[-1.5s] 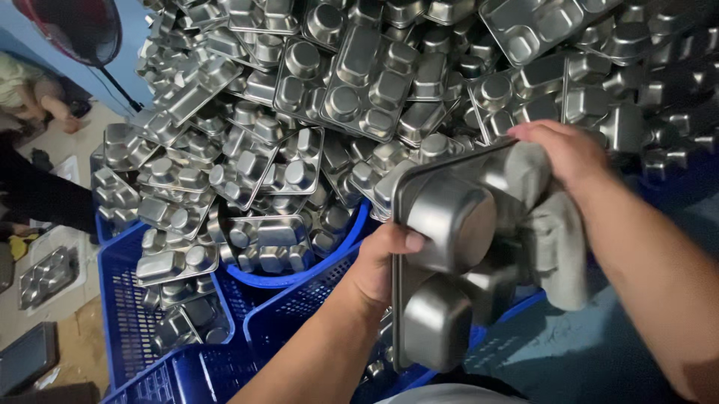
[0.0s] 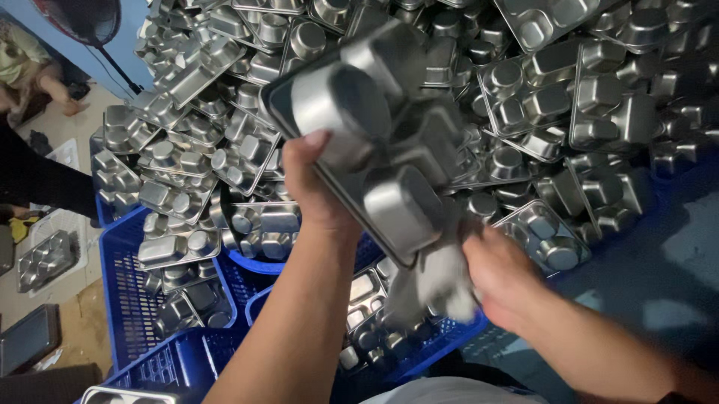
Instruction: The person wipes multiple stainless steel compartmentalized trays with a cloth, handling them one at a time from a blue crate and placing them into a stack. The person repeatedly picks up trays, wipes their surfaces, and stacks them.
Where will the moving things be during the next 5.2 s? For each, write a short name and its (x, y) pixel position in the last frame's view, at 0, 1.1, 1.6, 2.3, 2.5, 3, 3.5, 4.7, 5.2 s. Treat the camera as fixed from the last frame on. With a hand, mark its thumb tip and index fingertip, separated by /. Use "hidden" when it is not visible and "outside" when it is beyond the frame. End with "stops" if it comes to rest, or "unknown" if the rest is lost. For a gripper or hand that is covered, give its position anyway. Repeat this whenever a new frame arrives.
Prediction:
stainless steel compartment tray: (365, 140) (340, 309) outside outside outside outside outside hidden hidden
light grey cloth: (433, 275) (520, 309) (342, 308) (565, 369) (666, 372) outside outside (697, 367) (676, 350)
left hand: (317, 137)/(352, 95) (304, 228)/(347, 211) (282, 316)/(333, 269) (280, 297)/(358, 270) (342, 349)/(422, 300) outside/(542, 362) outside/(589, 374) (520, 394)/(576, 312) (464, 403)/(536, 302)
right hand: (481, 218)/(462, 217) (485, 252)/(538, 233) outside/(345, 332) outside/(526, 323) (421, 392)/(487, 307) outside/(621, 376) outside (677, 403)/(706, 358) (674, 383)/(688, 329)

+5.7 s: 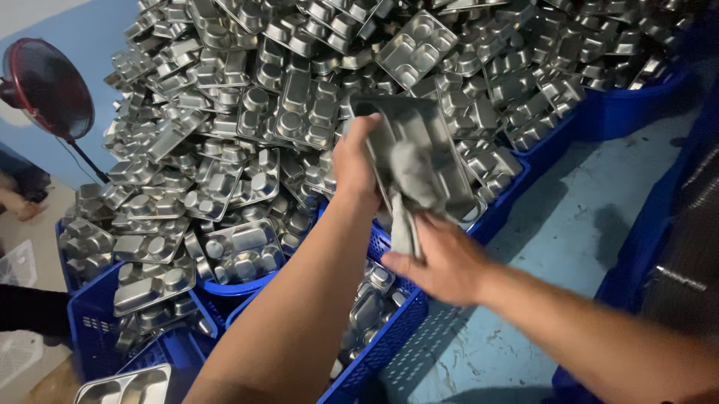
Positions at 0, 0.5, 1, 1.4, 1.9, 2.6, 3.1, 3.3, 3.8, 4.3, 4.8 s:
stainless steel compartment tray: (413, 159) (421, 146) (407, 154) (318, 193) (208, 371) outside stops
light grey cloth: (410, 193) (399, 213) (388, 230) (414, 191) (285, 358) (288, 312) (418, 289) (449, 282) (486, 283) (442, 291) (445, 293)
left hand: (367, 118)/(380, 125) (372, 115)/(388, 116) (353, 146)/(362, 142) (259, 229)/(278, 211) outside (253, 298)/(285, 294) (412, 264)/(416, 255) (458, 273)/(463, 259) (441, 319)/(435, 316) (396, 345)/(388, 348) (384, 336)/(383, 339)
right hand: (386, 258)/(392, 204) (389, 265)/(401, 222) (395, 245)/(385, 241) (421, 180)/(417, 171) (272, 344)/(271, 350) (318, 303)/(304, 296) (462, 276)/(469, 282) (489, 257)/(467, 280) (504, 268)/(477, 266) (454, 274)/(434, 278) (463, 275)/(446, 284)

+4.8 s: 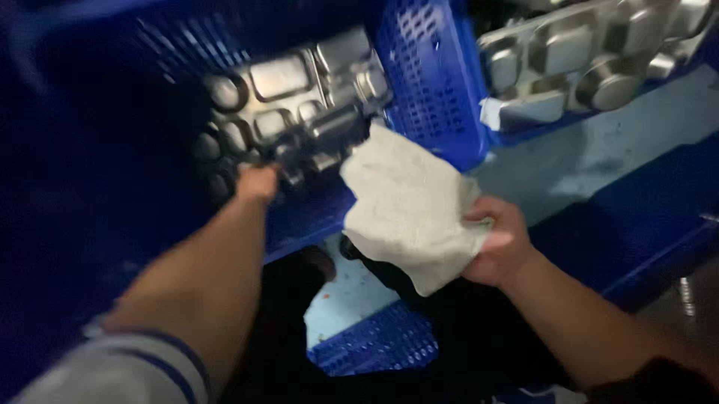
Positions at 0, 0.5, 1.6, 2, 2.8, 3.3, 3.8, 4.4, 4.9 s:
light grey cloth: (410, 211) (405, 237) hidden hidden hidden hidden hidden hidden hidden
stainless steel compartment tray: (315, 144) (297, 162) hidden hidden hidden hidden hidden hidden hidden
left hand: (274, 171)/(272, 170) (281, 145)/(291, 142) unknown
right hand: (473, 209)/(422, 189) (459, 234)/(406, 217) unknown

